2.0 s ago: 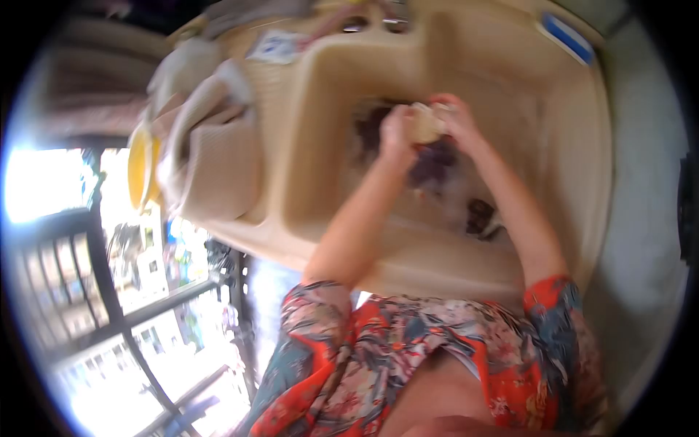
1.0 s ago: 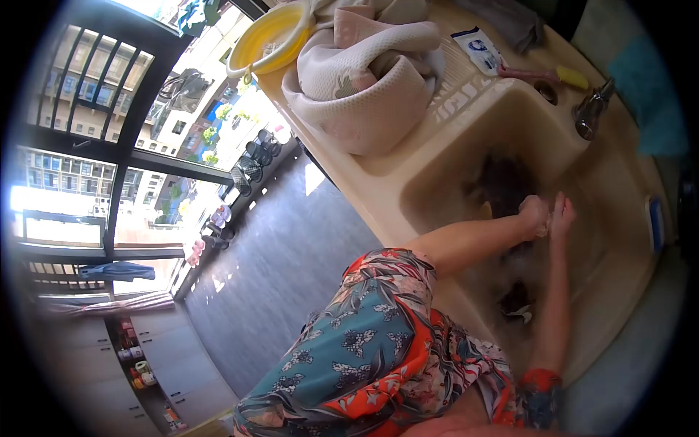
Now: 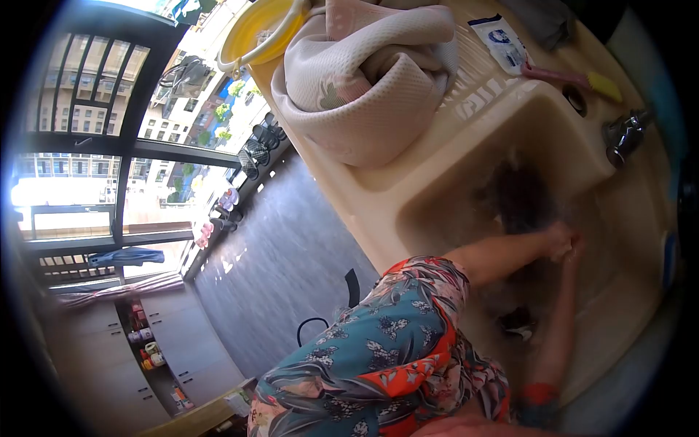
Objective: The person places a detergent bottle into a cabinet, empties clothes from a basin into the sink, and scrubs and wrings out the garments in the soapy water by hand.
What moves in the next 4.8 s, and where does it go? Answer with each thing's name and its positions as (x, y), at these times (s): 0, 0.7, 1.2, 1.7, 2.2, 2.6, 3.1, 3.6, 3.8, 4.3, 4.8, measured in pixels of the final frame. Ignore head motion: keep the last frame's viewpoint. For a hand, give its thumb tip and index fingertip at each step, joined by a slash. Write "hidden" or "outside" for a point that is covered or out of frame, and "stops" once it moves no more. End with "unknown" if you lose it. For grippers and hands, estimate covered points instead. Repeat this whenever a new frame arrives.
small cream sock: hidden hidden (555, 238) (549, 235) (563, 236) (562, 250) (553, 243) (549, 259) (546, 227) (548, 245) (558, 249)
left hand: (573, 242)/(571, 243) (563, 231)/(561, 240) (555, 220)/(559, 227) (551, 227)/(548, 231) (563, 225)/(566, 226) (562, 244)/(567, 233) (556, 234)/(560, 229) (559, 232)/(563, 238) (554, 225)/(554, 232) (553, 239)/(550, 234) (568, 231)/(571, 233)
right hand: (571, 231)/(566, 230) (564, 227)/(561, 233) (565, 238)/(566, 233) (556, 231)/(551, 232) (564, 248)/(565, 246) (574, 248)/(572, 245) (564, 245)/(562, 243) (567, 227)/(562, 235) (557, 232)/(551, 238) (568, 243)/(567, 240) (573, 229)/(570, 229)

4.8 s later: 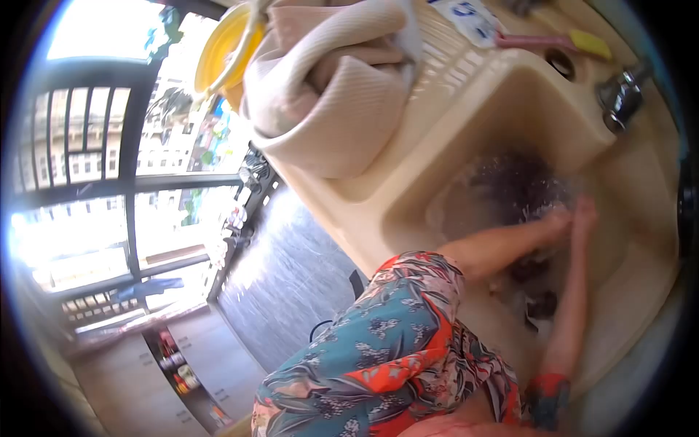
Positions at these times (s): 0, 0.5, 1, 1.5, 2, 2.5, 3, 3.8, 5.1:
small cream sock: (565, 227) (576, 231) (578, 239) (558, 211) (568, 237) (558, 214) hidden hidden (554, 191)
left hand: (573, 205)/(576, 207) (568, 252)/(575, 243) (565, 242)/(565, 230) (572, 220)/(571, 210) (586, 203)/(581, 212) (564, 191)/(567, 197) (561, 188)/(560, 195) (573, 202)/(572, 209) (562, 192)/(564, 205)
right hand: (579, 201)/(577, 201) (585, 220)/(583, 216) (590, 229)/(584, 226) (567, 200)/(564, 201) (589, 205)/(582, 206) (576, 203)/(576, 204) (562, 182)/(558, 185) (567, 194)/(565, 197) (558, 194)/(560, 201)

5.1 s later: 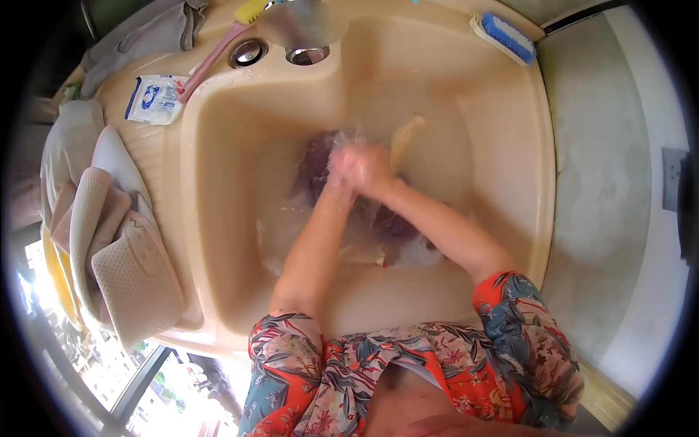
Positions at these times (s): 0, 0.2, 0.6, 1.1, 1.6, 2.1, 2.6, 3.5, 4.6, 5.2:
small cream sock: (343, 147) (377, 155) (399, 149) (388, 145) (377, 142) (373, 133) (383, 151) (382, 232) (411, 198) (52, 276)
left hand: (353, 139)/(366, 146) (366, 128)/(374, 137) (382, 163)/(382, 155) (361, 141)/(370, 143) (349, 135)/(361, 139) (347, 132)/(352, 137) (351, 144)/(351, 152) (407, 236)/(401, 228) (398, 211)/(389, 199) (81, 307)/(56, 273)
right hand: (345, 150)/(353, 152) (378, 124)/(379, 126) (417, 121)/(416, 123) (346, 165)/(349, 159) (392, 116)/(392, 121) (394, 109)/(399, 107) (393, 152)/(387, 143) (420, 235)/(391, 215) (423, 235)/(424, 228) (426, 208)/(424, 195)

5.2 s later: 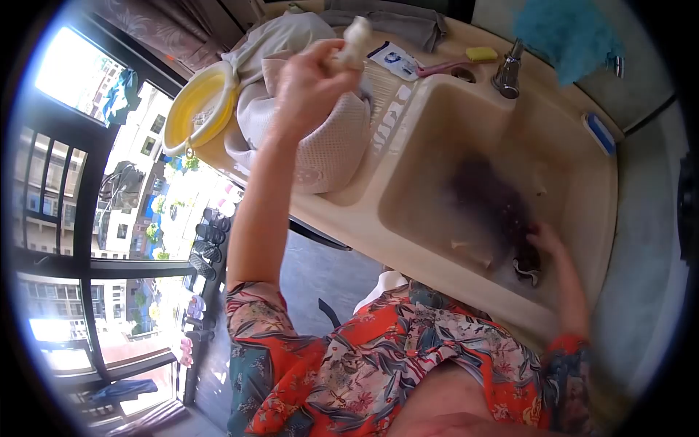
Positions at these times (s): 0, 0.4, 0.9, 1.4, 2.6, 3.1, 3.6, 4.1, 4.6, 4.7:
white spotted cloth with brown plaid backing: (526, 260) (521, 251) (482, 179) (468, 188) (455, 141) (456, 139) (453, 145) (462, 127) (464, 144) (461, 144)
left hand: (352, 77)/(341, 52) (202, 93)/(190, 87) (482, 146)/(482, 137) (462, 190)/(463, 178) (461, 126)/(473, 126) (469, 124)/(483, 118) (448, 135)/(445, 130) (447, 131)/(459, 131) (450, 123)/(466, 117) (450, 125)/(467, 119)
right hand: (523, 235)/(524, 226) (517, 240)/(517, 238) (498, 182)/(499, 180) (482, 173)/(483, 171) (440, 181)/(436, 167) (463, 170)/(469, 163) (460, 161)/(460, 163) (441, 138)/(440, 138) (401, 63)/(396, 59) (397, 63)/(392, 59)

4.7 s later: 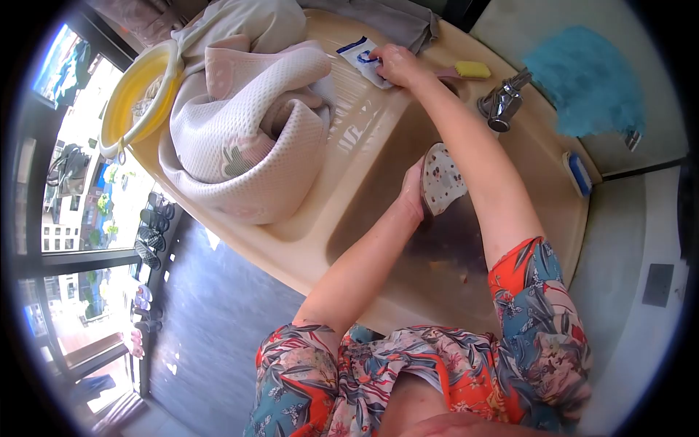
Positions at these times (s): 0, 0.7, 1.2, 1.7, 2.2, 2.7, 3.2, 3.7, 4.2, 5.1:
white spotted cloth with brown plaid backing: (441, 178) (457, 185) (456, 189) (451, 184) (443, 191) (457, 193) (450, 205) (459, 208) (451, 218) (469, 212)
left hand: (432, 152)/(453, 149) (442, 160)/(465, 163) (444, 163)/(463, 166) (438, 157)/(461, 158) (432, 148)/(460, 162) (439, 152)/(465, 169) (438, 150)/(462, 169) (447, 156)/(476, 176) (464, 180)/(482, 185) (465, 177)/(488, 185)
right hand: (379, 64)/(374, 57) (401, 87)/(399, 78) (382, 77)/(383, 69) (394, 74)/(398, 79) (447, 172)/(452, 173) (449, 179)/(455, 178) (459, 176)/(460, 173) (468, 171)/(467, 161) (463, 179)/(462, 187) (492, 159)/(487, 171)

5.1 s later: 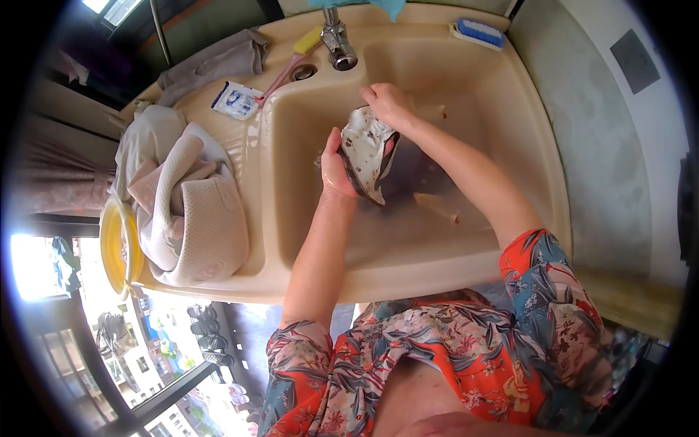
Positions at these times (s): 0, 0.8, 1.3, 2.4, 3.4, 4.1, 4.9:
white spotted cloth with brown plaid backing: (367, 151) (369, 146) (360, 156) (333, 140) (383, 161) (377, 143) (347, 152)
left hand: (338, 130)/(366, 118) (341, 128)/(369, 117) (334, 132)/(357, 123) (312, 134)/(325, 123) (390, 158)/(390, 142) (349, 131)/(348, 128) (335, 140)/(343, 139)
right hand: (356, 95)/(366, 106) (371, 87)/(377, 93) (353, 129)/(353, 124) (243, 96)/(251, 97) (370, 117)/(373, 118) (402, 143)/(392, 140) (332, 141)/(340, 147)

